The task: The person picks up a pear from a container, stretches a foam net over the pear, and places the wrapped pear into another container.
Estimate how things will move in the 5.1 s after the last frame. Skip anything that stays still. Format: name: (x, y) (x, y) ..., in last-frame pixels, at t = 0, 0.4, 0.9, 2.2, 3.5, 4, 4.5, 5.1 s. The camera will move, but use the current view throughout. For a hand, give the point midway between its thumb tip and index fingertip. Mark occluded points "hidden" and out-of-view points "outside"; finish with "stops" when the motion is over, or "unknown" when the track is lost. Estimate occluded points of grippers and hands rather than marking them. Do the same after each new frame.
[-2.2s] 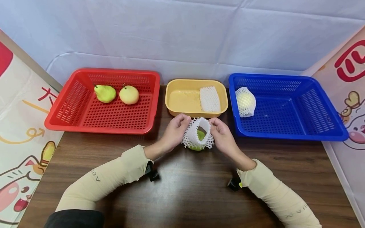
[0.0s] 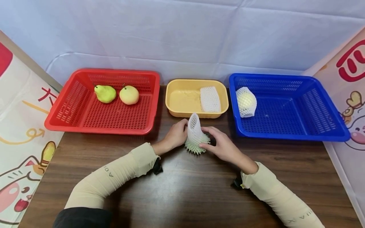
white foam net sleeve: (196, 136) (197, 138) (197, 138) (197, 137) (198, 131) (199, 127) stops
green pear: (196, 142) (196, 142) (196, 142) (197, 139) (198, 133) (199, 128) stops
left hand: (194, 126) (193, 134) (198, 140) (197, 139) (197, 136) (198, 129) (198, 133) (199, 133)
right hand: (203, 137) (205, 138) (205, 139) (207, 138) (208, 137) (207, 130) stops

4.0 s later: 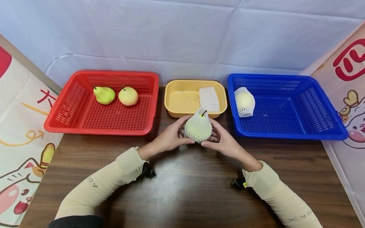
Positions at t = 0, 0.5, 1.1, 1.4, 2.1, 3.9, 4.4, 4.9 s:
white foam net sleeve: (198, 127) (199, 128) (199, 129) (201, 128) (225, 116) (275, 90) (272, 99) hidden
green pear: (198, 128) (199, 129) (199, 129) (201, 128) (225, 117) (275, 90) (272, 98) hidden
left hand: (198, 129) (198, 133) (199, 133) (200, 132) (210, 124) (242, 123) stops
right hand: (206, 130) (205, 132) (206, 130) (207, 131) (231, 117) (281, 89) (277, 96) unknown

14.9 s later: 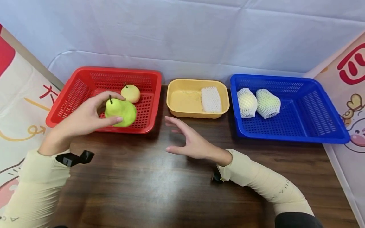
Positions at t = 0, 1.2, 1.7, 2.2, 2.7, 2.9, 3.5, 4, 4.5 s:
green pear: (121, 112) (158, 142) (163, 142) (176, 142) (190, 139) (193, 138) (198, 138) stops
left hand: (128, 110) (162, 143) (167, 143) (178, 143) (192, 139) (195, 138) (200, 137) stops
right hand: (170, 132) (164, 140) (169, 140) (181, 141) (195, 138) (198, 138) (202, 137) stops

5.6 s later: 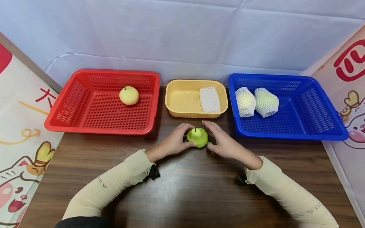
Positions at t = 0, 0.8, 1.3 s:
right hand: (209, 132) (210, 100) (211, 92)

